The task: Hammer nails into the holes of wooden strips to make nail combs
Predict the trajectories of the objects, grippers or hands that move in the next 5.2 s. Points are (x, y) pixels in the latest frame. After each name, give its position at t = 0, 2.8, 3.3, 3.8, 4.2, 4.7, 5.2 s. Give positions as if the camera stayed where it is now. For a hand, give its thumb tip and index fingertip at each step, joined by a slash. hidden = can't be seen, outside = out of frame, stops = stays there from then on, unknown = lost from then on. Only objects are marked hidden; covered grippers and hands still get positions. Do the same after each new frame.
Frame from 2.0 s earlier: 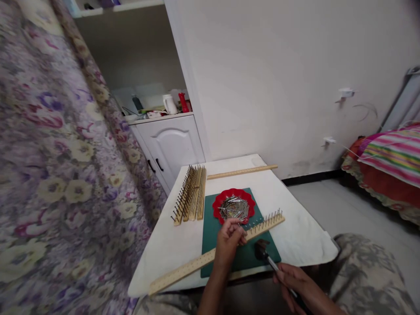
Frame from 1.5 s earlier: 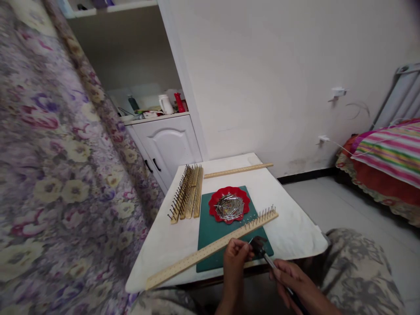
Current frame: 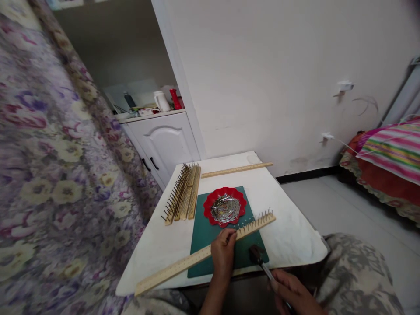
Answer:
claw hammer with metal shaft: (264, 268) hidden hidden hidden (257, 266) stops
steel nail: hidden hidden (224, 210) (223, 225) (226, 234) (228, 228) (234, 232)
left hand: (235, 234)/(237, 235) (224, 220)/(225, 221) (223, 219)/(225, 219) (221, 227)/(227, 227) (225, 239)/(229, 242) (226, 235)/(231, 240) (232, 235)/(233, 238)

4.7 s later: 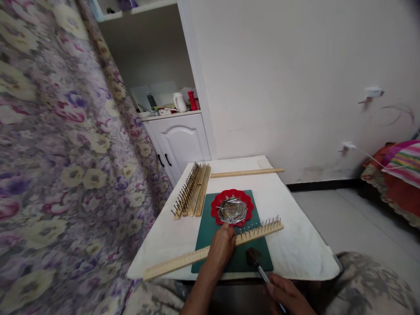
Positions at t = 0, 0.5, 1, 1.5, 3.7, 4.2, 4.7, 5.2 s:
claw hammer with metal shaft: (261, 270) (260, 270) (247, 240) (243, 239) hidden hidden (260, 273) (261, 273)
steel nail: hidden hidden hidden hidden hidden (233, 213) (239, 239) (242, 256)
left hand: (232, 236)/(236, 241) (237, 236)/(238, 240) (237, 235)/(238, 240) (235, 238)/(239, 239) (232, 218)/(234, 218) (233, 214)/(235, 216) (239, 236)/(236, 238) (239, 259)/(241, 261)
right hand: (266, 283)/(266, 296) (266, 283)/(266, 296) (250, 248)/(250, 260) (245, 248)/(246, 258) unknown

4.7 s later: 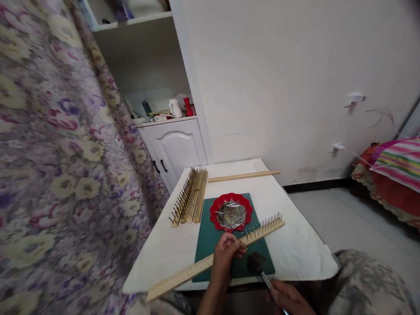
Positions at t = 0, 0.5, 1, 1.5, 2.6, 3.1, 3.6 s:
steel nail: (240, 242) (244, 260) (244, 258) (243, 257) (242, 235) stops
left hand: (241, 240)/(237, 242) (242, 264)/(243, 266) (239, 264)/(248, 263) (241, 262)/(245, 264) (243, 237)/(241, 241) (243, 238)/(245, 242) (242, 239)/(244, 244)

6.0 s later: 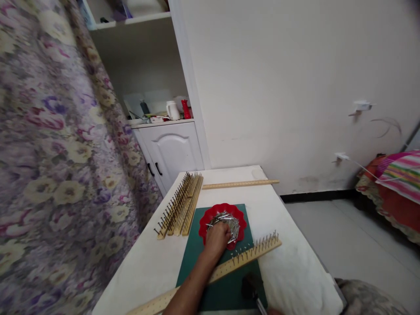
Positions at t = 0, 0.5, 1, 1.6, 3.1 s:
claw hammer with metal shaft: hidden hidden (257, 306) (270, 305) outside
steel nail: hidden (228, 228) (229, 276) outside (228, 257)
left hand: (228, 235)/(229, 236) (226, 231)/(228, 233) (230, 282)/(228, 288) outside (226, 259)/(230, 264)

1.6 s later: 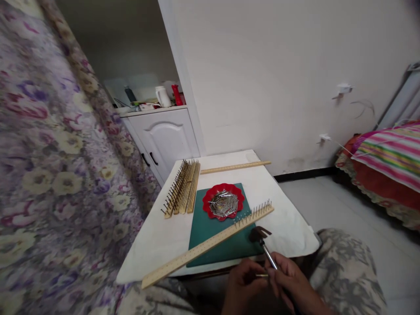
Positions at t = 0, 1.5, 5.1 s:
claw hammer with metal shaft: (265, 249) (256, 260) hidden
steel nail: (261, 276) (230, 224) hidden
left hand: (268, 284)/(265, 281) (229, 225)/(232, 229) (220, 241)/(225, 243)
right hand: (266, 269)/(267, 274) (259, 273)/(260, 284) unknown

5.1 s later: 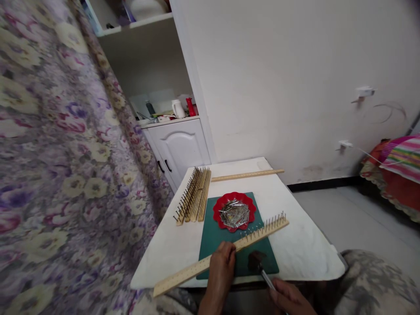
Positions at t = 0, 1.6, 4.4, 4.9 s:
steel nail: (235, 248) (244, 238) hidden hidden
steel nail: hidden hidden (226, 215) (232, 236)
left hand: (231, 251)/(236, 255) (242, 241)/(245, 244) (229, 222)/(231, 220) (234, 238)/(235, 235)

